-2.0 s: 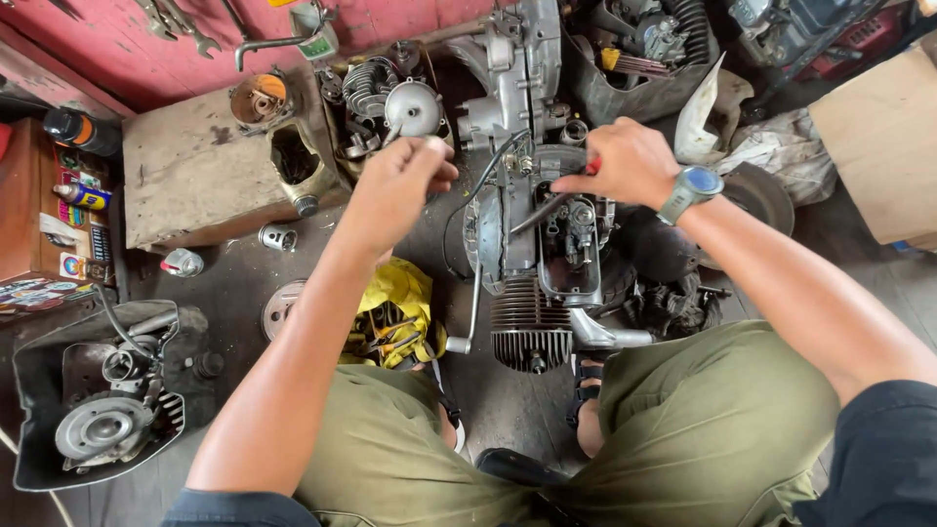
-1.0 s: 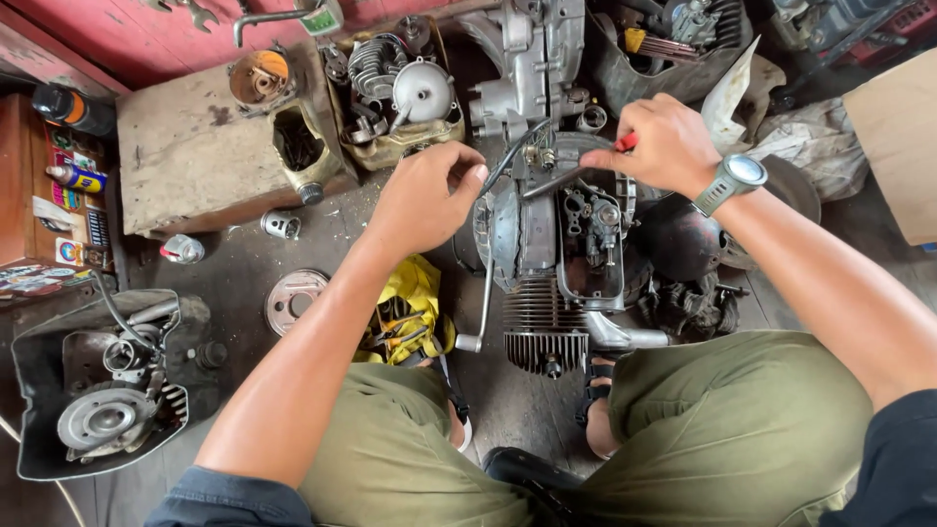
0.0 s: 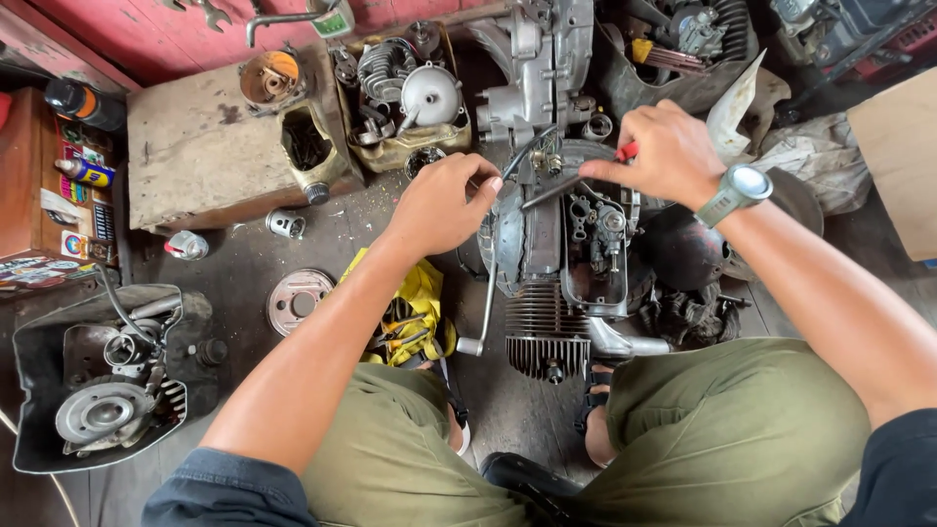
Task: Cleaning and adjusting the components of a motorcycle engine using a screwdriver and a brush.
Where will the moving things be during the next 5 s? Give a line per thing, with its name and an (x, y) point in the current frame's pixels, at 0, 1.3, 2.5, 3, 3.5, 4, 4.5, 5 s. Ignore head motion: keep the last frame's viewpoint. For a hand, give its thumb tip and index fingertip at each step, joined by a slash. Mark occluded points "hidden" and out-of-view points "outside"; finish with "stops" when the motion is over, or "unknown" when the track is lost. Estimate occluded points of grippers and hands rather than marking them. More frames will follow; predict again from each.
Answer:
red-handled screwdriver with a long dark shaft: (578, 179) (573, 189) (566, 203) (583, 183) (569, 200) (578, 188) (573, 202) (585, 183)
left hand: (492, 180)/(496, 176) (476, 185)/(483, 182) (484, 186)/(491, 183) (491, 192)/(497, 188) (493, 193)/(499, 189) (498, 197)/(502, 191) stops
right hand: (584, 172)/(629, 155) (575, 183)/(622, 168) (575, 190)/(618, 177) (588, 179)/(631, 167) (574, 193)/(615, 183) (584, 180)/(626, 170) (580, 191)/(622, 179) (589, 178)/(632, 167)

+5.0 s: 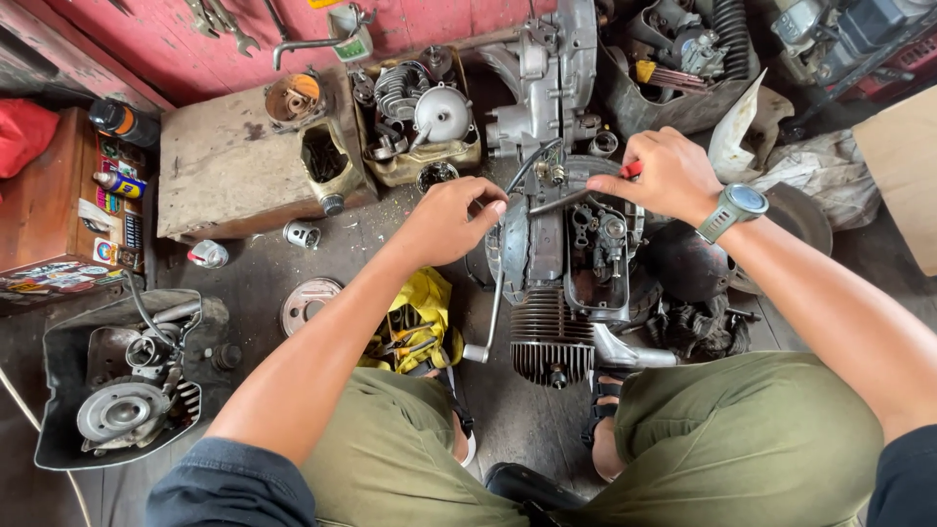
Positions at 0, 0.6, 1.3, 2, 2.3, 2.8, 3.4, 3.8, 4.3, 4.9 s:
red-handled screwdriver with a long dark shaft: (586, 192) (585, 192) (587, 191) (583, 198) (582, 195) (579, 202) (576, 208) (579, 202) (582, 198) (586, 197)

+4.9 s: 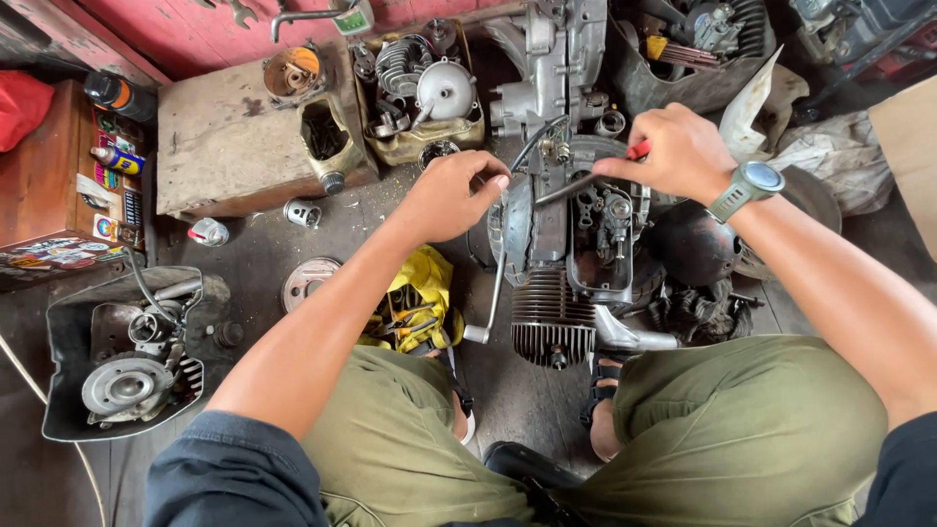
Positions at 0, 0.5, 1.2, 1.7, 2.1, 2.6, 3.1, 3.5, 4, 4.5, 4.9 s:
red-handled screwdriver with a long dark shaft: (591, 177) (579, 196) (578, 197) (573, 206) (580, 194) (583, 195) (583, 193) (588, 185) (580, 200) stops
right hand: (596, 173)/(641, 159) (584, 190)/(625, 174) (581, 193)/(623, 174) (577, 196)/(617, 178) (584, 187)/(626, 168) (586, 188)/(628, 168) (587, 184)/(630, 168) (589, 179)/(633, 165) (582, 189)/(625, 173) stops

